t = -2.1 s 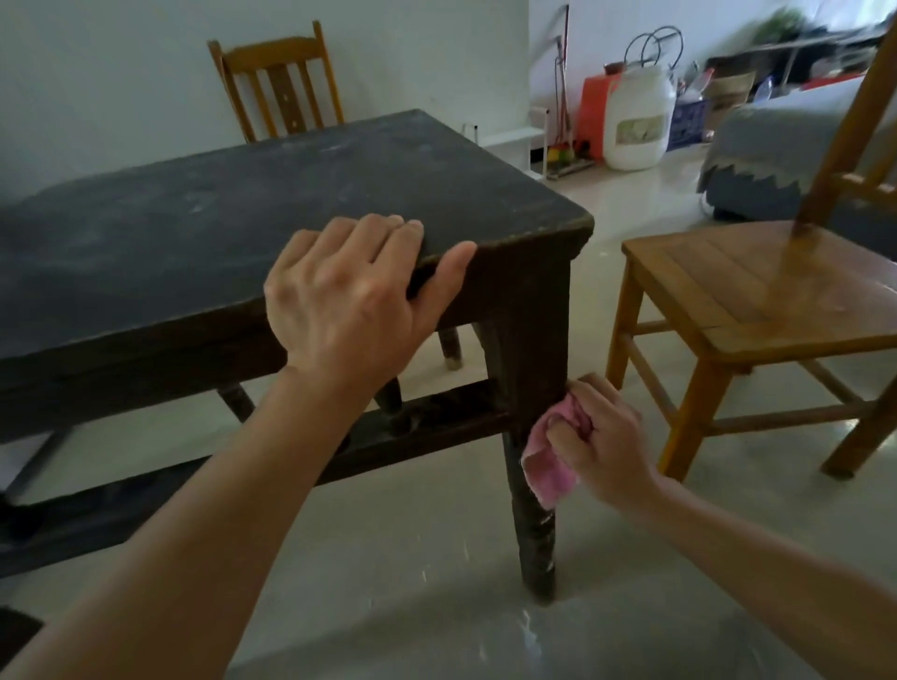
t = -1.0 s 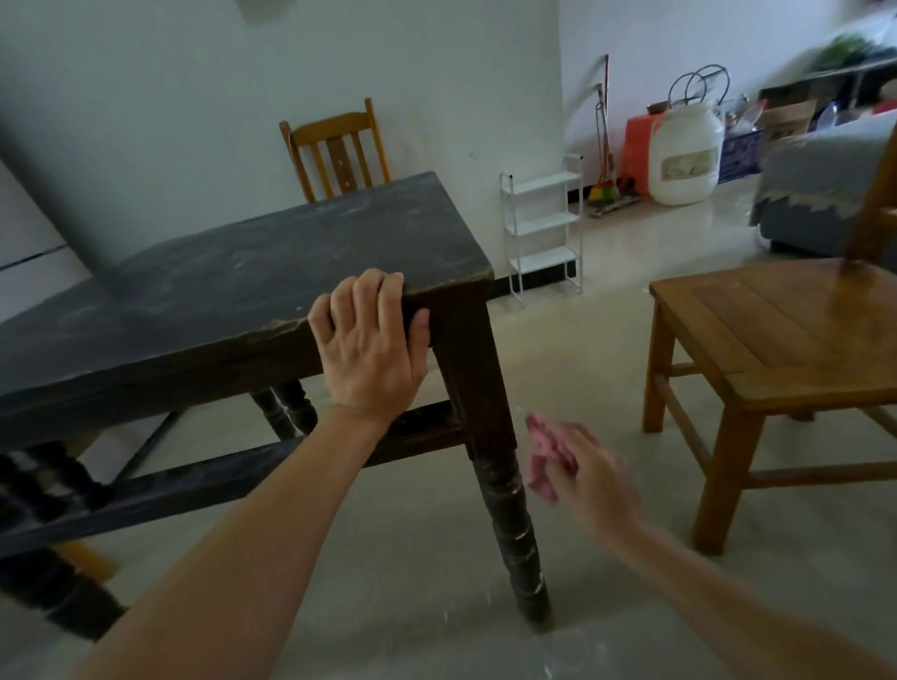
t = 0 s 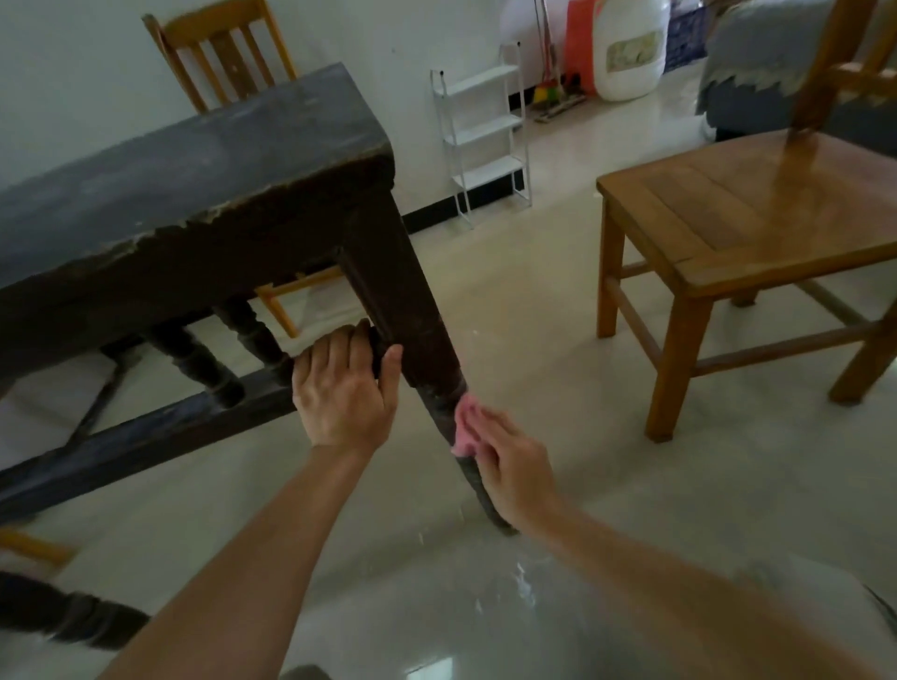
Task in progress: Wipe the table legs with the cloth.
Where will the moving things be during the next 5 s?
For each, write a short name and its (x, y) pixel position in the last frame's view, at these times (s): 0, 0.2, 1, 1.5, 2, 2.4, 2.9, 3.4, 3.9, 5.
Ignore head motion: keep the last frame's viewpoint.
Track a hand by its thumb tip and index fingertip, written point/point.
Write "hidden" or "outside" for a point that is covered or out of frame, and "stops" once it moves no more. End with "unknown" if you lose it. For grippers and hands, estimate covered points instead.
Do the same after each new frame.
pink cloth: (468, 426) (500, 443) (466, 380) (477, 379) (495, 369) (496, 460) (489, 522) (455, 522) (475, 497) (502, 551)
left hand: (390, 340)/(357, 347) (390, 342)/(356, 345) (390, 342)/(358, 345) (410, 334)/(368, 354) (406, 338)/(361, 350) stops
right hand: (470, 440)/(456, 410) (502, 434)/(490, 415) (470, 385)/(470, 352) (473, 380)/(459, 377) (496, 367)/(491, 361) (492, 447)/(489, 452) (494, 497)/(489, 500) (463, 503)/(462, 511) (477, 490)/(464, 507) (506, 528)/(500, 541)

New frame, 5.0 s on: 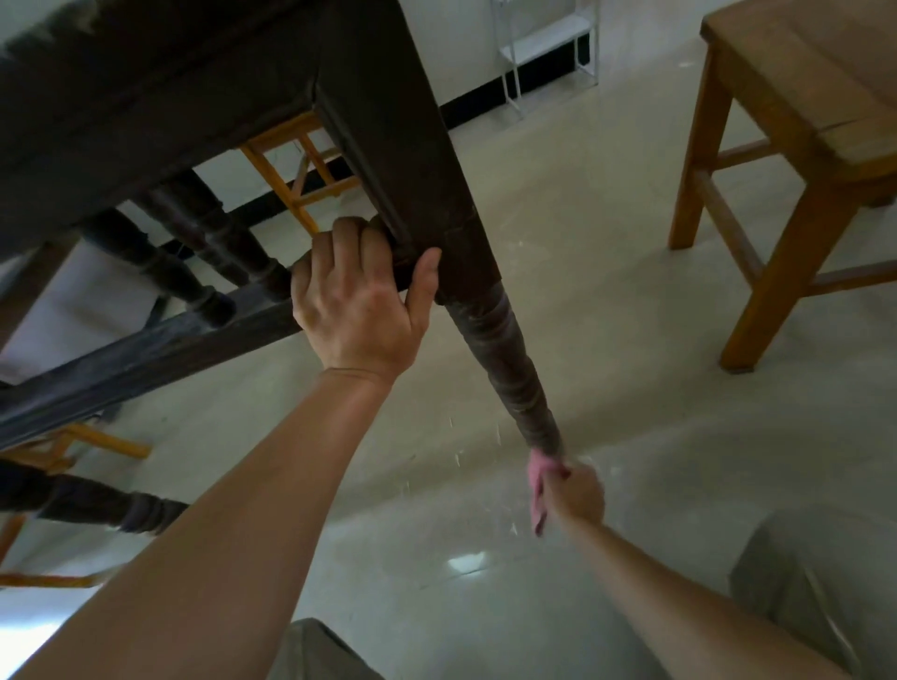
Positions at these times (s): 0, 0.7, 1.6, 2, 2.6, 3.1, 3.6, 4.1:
pink cloth: (540, 484) (554, 396) (531, 468) (557, 440) (505, 466) (493, 462) (531, 500) (3, 609)
left hand: (419, 239)/(364, 247) (419, 239)/(366, 243) (419, 240)/(366, 247) (419, 241)/(366, 246) (421, 238)/(369, 240) (417, 239)/(372, 246) (415, 287)/(395, 245) outside
right hand: (546, 461)/(538, 474) (552, 377)/(542, 392) (543, 455)/(535, 463) (544, 451)/(543, 435) (516, 457)/(512, 462) (510, 455)/(497, 457) (531, 476)/(526, 503) (47, 521)/outside

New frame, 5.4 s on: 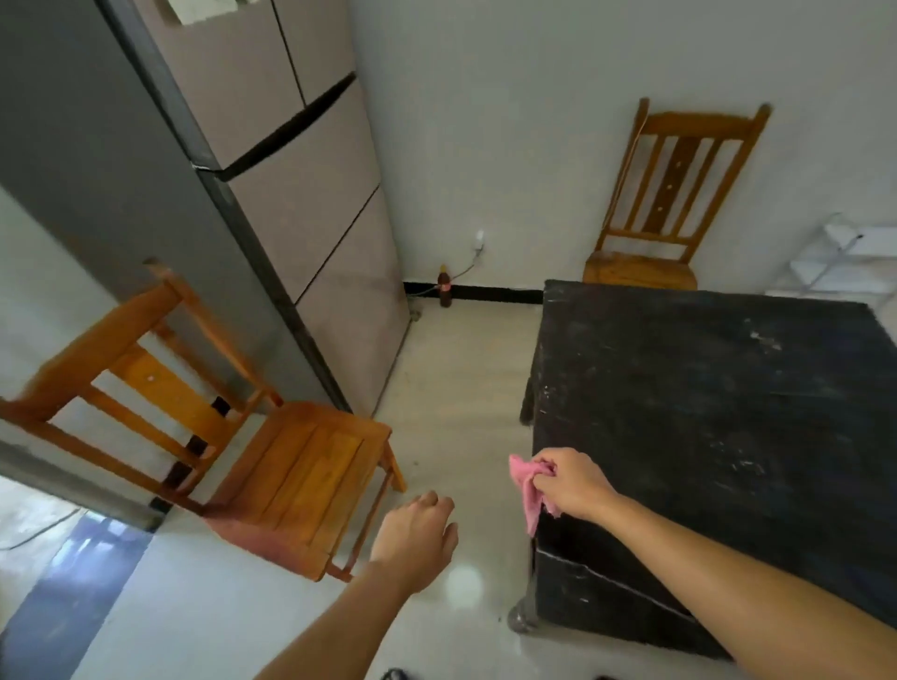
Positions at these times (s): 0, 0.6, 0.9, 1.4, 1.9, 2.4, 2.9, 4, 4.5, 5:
pink cloth: (527, 487) outside outside (545, 653) (510, 654) (531, 677) (531, 635) (505, 623) (498, 621) (566, 675)
left hand: (456, 515)/(451, 501) (458, 581)/(470, 561) (517, 655)/(550, 608) (539, 621)/(561, 579) (534, 615)/(562, 582) (534, 609)/(559, 579) (533, 593)/(555, 565) (525, 586)/(548, 571) (528, 595)/(554, 578) (530, 591)/(551, 578)
right hand: (535, 479)/(533, 490) outside outside (546, 654)/(547, 662) (509, 658)/(518, 642) (522, 670)/(528, 660) (528, 634)/(554, 639) (500, 624)/(507, 609) (493, 620)/(499, 613) (566, 677)/outside

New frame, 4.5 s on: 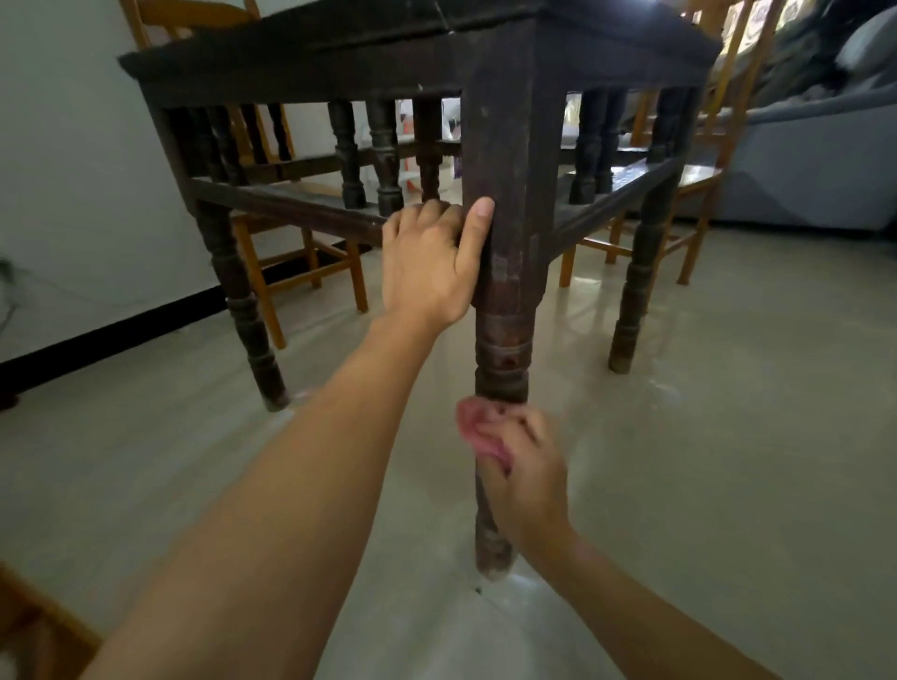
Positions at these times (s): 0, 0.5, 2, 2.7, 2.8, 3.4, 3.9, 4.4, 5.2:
pink cloth: (484, 426) (599, 327) (481, 480) (527, 454) (522, 463) (505, 495) (510, 492) (497, 493) (513, 476)
right hand: (479, 432)/(472, 418) (601, 324)/(622, 277) (480, 459)/(476, 456) (523, 435)/(512, 426) (523, 444)/(508, 444) (528, 492)/(525, 483) (508, 498)/(518, 497) (504, 494)/(520, 516) (504, 494)/(490, 487)

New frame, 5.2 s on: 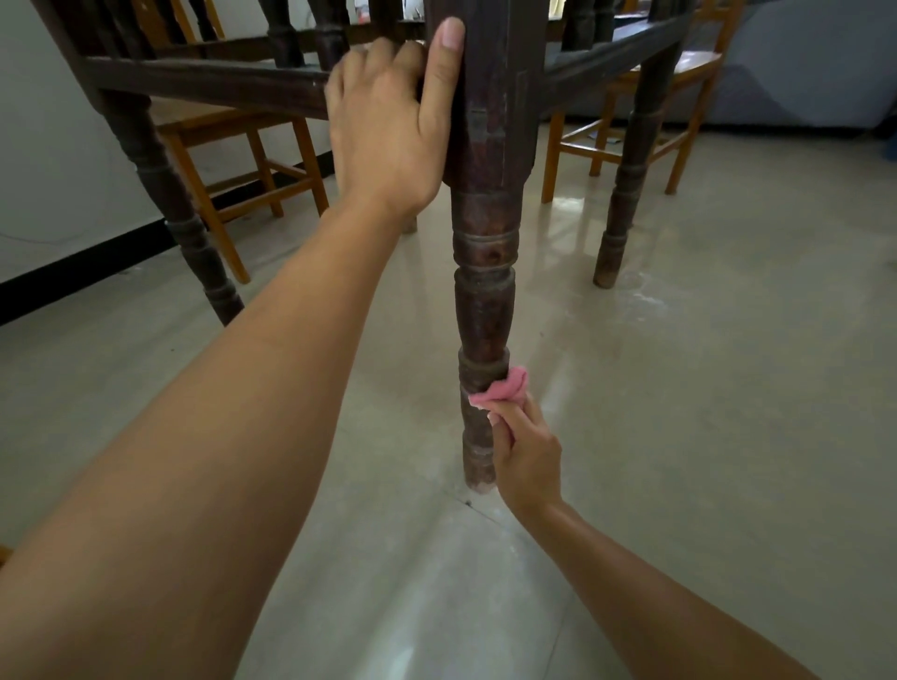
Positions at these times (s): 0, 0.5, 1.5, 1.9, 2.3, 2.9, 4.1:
pink cloth: (503, 390) (474, 455) (513, 391) (525, 404) (475, 470) (529, 405) (489, 448)
left hand: (434, 36)/(440, 87) (433, 37)/(440, 85) (504, 246)/(456, 192) (516, 244)/(442, 177) (519, 261)/(448, 191) (510, 266)/(495, 193) (504, 263)/(513, 210)
right hand: (494, 409)/(479, 403) (483, 465)/(473, 458) (511, 391)/(526, 379) (522, 403)/(532, 390) (487, 461)/(480, 455) (521, 423)/(526, 420) (460, 444)/(475, 457)

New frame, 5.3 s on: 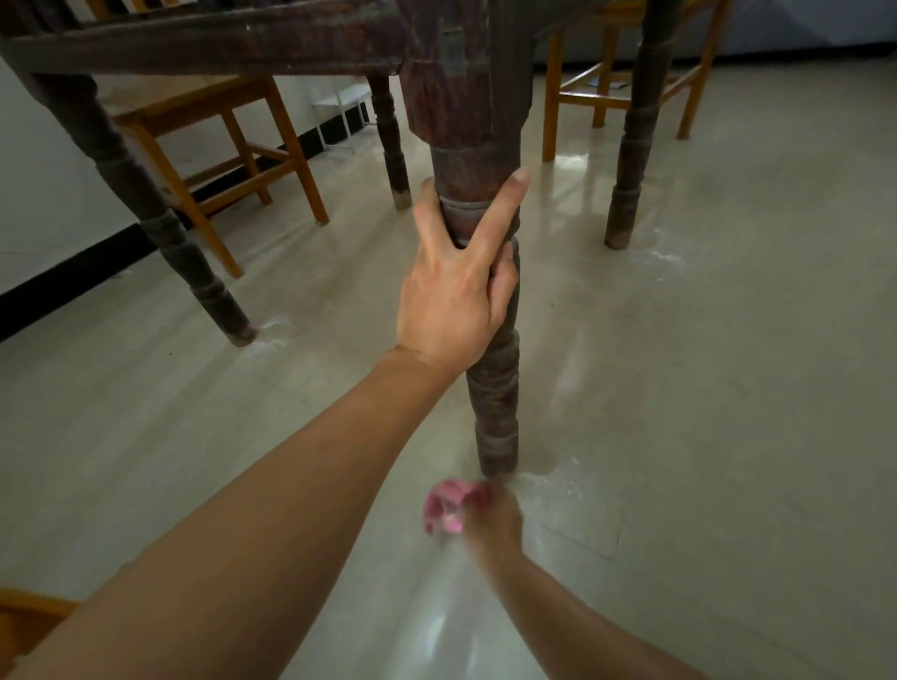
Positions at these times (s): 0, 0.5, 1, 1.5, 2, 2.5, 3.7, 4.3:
pink cloth: (454, 506) (414, 497) outside hidden hidden outside outside outside
left hand: (507, 237)/(511, 167) (502, 243)/(511, 179) (335, 372)/(349, 318) unknown
right hand: (469, 496)/(460, 500) (405, 501)/(405, 497) outside unknown

